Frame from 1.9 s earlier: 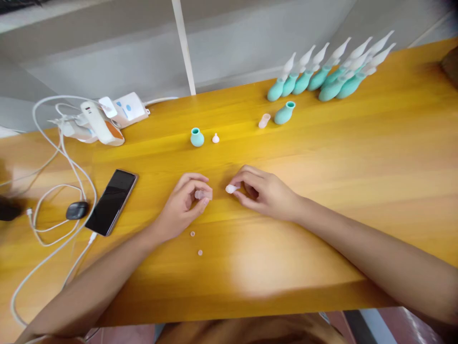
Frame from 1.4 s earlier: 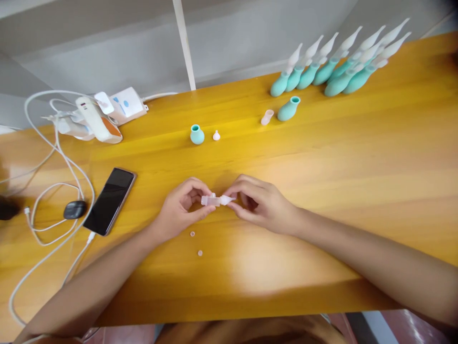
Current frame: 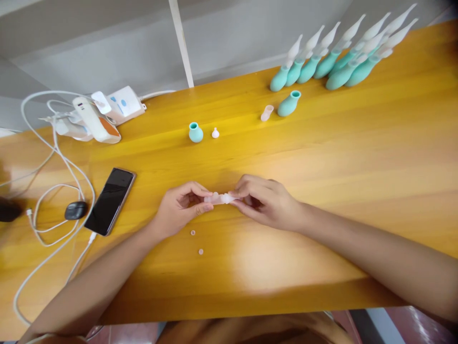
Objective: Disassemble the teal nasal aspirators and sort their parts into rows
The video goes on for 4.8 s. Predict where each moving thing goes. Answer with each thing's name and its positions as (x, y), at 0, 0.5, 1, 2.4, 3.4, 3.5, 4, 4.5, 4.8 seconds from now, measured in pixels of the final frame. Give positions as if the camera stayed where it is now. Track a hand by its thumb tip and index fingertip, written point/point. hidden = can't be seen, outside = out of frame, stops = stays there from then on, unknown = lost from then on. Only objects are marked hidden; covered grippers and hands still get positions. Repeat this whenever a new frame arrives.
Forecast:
clear plastic tube chamber: (213, 199) (214, 203) (214, 202) (215, 207) (220, 187) (220, 187) (217, 187) (225, 189) (233, 187)
white pointed nozzle tip: (228, 199) (228, 202) (228, 200) (227, 208) (233, 185) (232, 186) (228, 185) (234, 185) (235, 186)
teal aspirator bulb: (195, 133) (195, 133) (195, 133) (195, 133) (195, 133) (195, 133) (195, 133) (185, 159) (197, 183)
left hand: (214, 206)/(208, 200) (217, 214)/(208, 208) (216, 210)/(209, 204) (217, 216)/(210, 211) (200, 193)/(204, 191) (194, 189)/(200, 187) (190, 151)/(197, 136) (185, 157)/(169, 144) (200, 185)/(187, 175)
right hand: (235, 203)/(234, 202) (237, 206)/(235, 208) (235, 204)/(236, 206) (236, 212)/(238, 215) (236, 189)/(236, 185) (235, 189)/(233, 185) (233, 190)/(231, 182) (230, 188)/(234, 186) (237, 175)/(228, 190)

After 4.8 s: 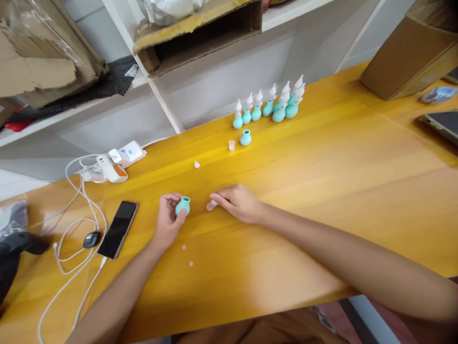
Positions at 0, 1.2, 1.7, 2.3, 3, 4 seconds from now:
clear plastic tube chamber: (211, 205) (209, 212) (208, 213) (206, 220) (208, 226) (209, 232)
white pointed nozzle tip: (214, 205) (215, 209) (215, 214) (215, 219) (218, 226) (218, 230)
teal aspirator bulb: (183, 205) (197, 221) (189, 219) (188, 222) (190, 228) (194, 235)
left hand: (186, 207)/(177, 200) (204, 228)/(200, 218) (198, 222)/(198, 214) (201, 227)/(199, 218) (203, 233)/(199, 224) (206, 241)/(203, 232)
right hand: (210, 196)/(209, 208) (208, 202)/(221, 218) (207, 210)/(230, 216) (210, 230)/(223, 226) (213, 236)/(228, 228) (214, 241)/(229, 231)

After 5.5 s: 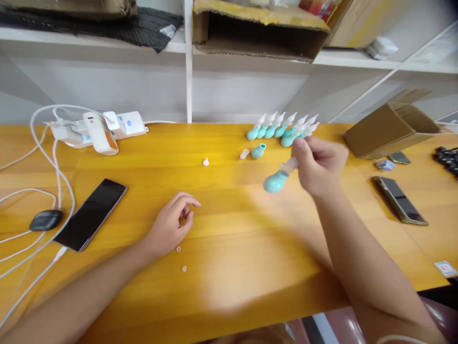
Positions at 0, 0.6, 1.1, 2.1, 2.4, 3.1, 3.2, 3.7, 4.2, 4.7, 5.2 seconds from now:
teal aspirator bulb: hidden (287, 139) (278, 138) stops
white pointed nozzle tip: (206, 161) (206, 161) (206, 161) (206, 161) (206, 161) (204, 197) (205, 196) (212, 196) (202, 208) stops
small clear ring: (178, 248) (178, 248) (178, 248) (178, 248) (178, 248) (178, 248) (180, 245) (188, 228) (195, 211) hidden hidden
left hand: (189, 212)/(198, 208) (191, 212)/(198, 210) (192, 214)/(197, 212) (186, 214)/(197, 212) (182, 219)/(196, 213) (169, 256)/(179, 254) (172, 251)/(176, 254) (187, 225)/(191, 221) (198, 215)/(193, 212) stops

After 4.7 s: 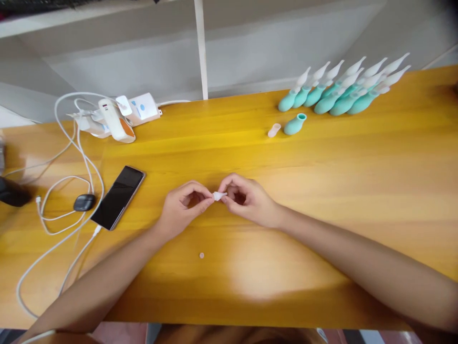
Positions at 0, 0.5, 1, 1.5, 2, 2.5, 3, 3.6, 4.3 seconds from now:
white pointed nozzle tip: (218, 196) (218, 197) (218, 199) (218, 198) (218, 198) (214, 201) (206, 196) (218, 213) (219, 217)
clear plastic tube chamber: (274, 130) (274, 130) (274, 130) (274, 130) (274, 130) (274, 130) (274, 130) (263, 140) (245, 157)
left hand: (213, 200)/(211, 198) (213, 198)/(208, 196) (215, 199)/(207, 198) (213, 197)/(207, 197) (213, 198)/(208, 197) (215, 206)/(213, 197) (209, 200)/(208, 195) (214, 219)/(220, 209) (214, 227)/(208, 225)
right hand: (221, 201)/(221, 195) (221, 202)/(222, 196) (220, 203)/(221, 197) (220, 201)/(222, 196) (220, 201)/(221, 196) (220, 202)/(220, 198) (275, 142)/(268, 122) (264, 144)/(263, 134) (243, 161)/(244, 151)

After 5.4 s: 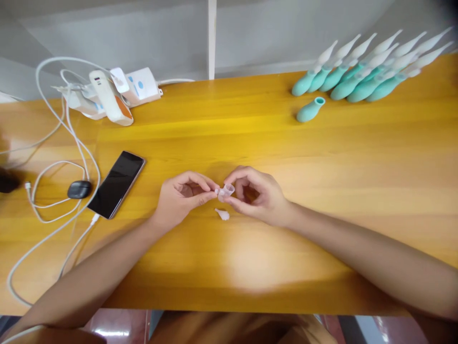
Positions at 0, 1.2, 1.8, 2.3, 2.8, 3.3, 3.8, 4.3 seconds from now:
white pointed nozzle tip: (223, 214) (223, 214) (223, 214) (223, 214) (215, 192) (216, 184) (216, 186) (219, 188)
small translucent round cap: (217, 192) (225, 192) (228, 186) (230, 172) (226, 179) hidden hidden hidden
clear plastic tube chamber: (225, 192) (235, 187) (238, 185) (241, 173) (234, 175) (234, 183) (233, 183) (236, 188)
left hand: (217, 197)/(210, 193) (218, 197)/(229, 186) (216, 196)/(220, 183) (222, 221)/(234, 202) (215, 197)/(218, 191) (216, 188)/(221, 184) (217, 191)/(217, 182) (218, 193)/(215, 190)
right hand: (223, 201)/(227, 189) (228, 198)/(234, 182) (231, 195)/(235, 180) (232, 179)/(234, 171) (228, 183)/(222, 169) (226, 190)/(230, 183) (228, 191)/(226, 185) (228, 196)/(231, 192)

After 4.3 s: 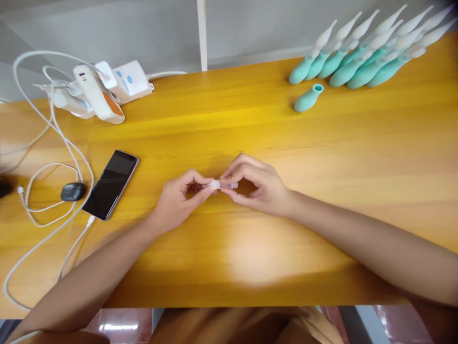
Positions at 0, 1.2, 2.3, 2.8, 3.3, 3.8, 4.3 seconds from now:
white pointed nozzle tip: (214, 184) (215, 191) (211, 189) (205, 185) (204, 183) (197, 175) (198, 175)
clear plastic tube chamber: (229, 184) (228, 191) (226, 188) (218, 182) (217, 180) (210, 173) (212, 171)
teal aspirator bulb: (308, 99) (308, 99) (308, 99) (308, 99) (275, 126) (244, 151) (235, 165)
left hand: (213, 190)/(211, 187) (215, 195)/(208, 196) (214, 194)/(213, 190) (210, 186)/(206, 183) (210, 185)/(205, 181) (205, 179)/(197, 175) (204, 176)/(199, 175)
right hand: (224, 192)/(226, 188) (226, 200)/(225, 196) (221, 200)/(220, 191) (334, 88)/(350, 86) unknown

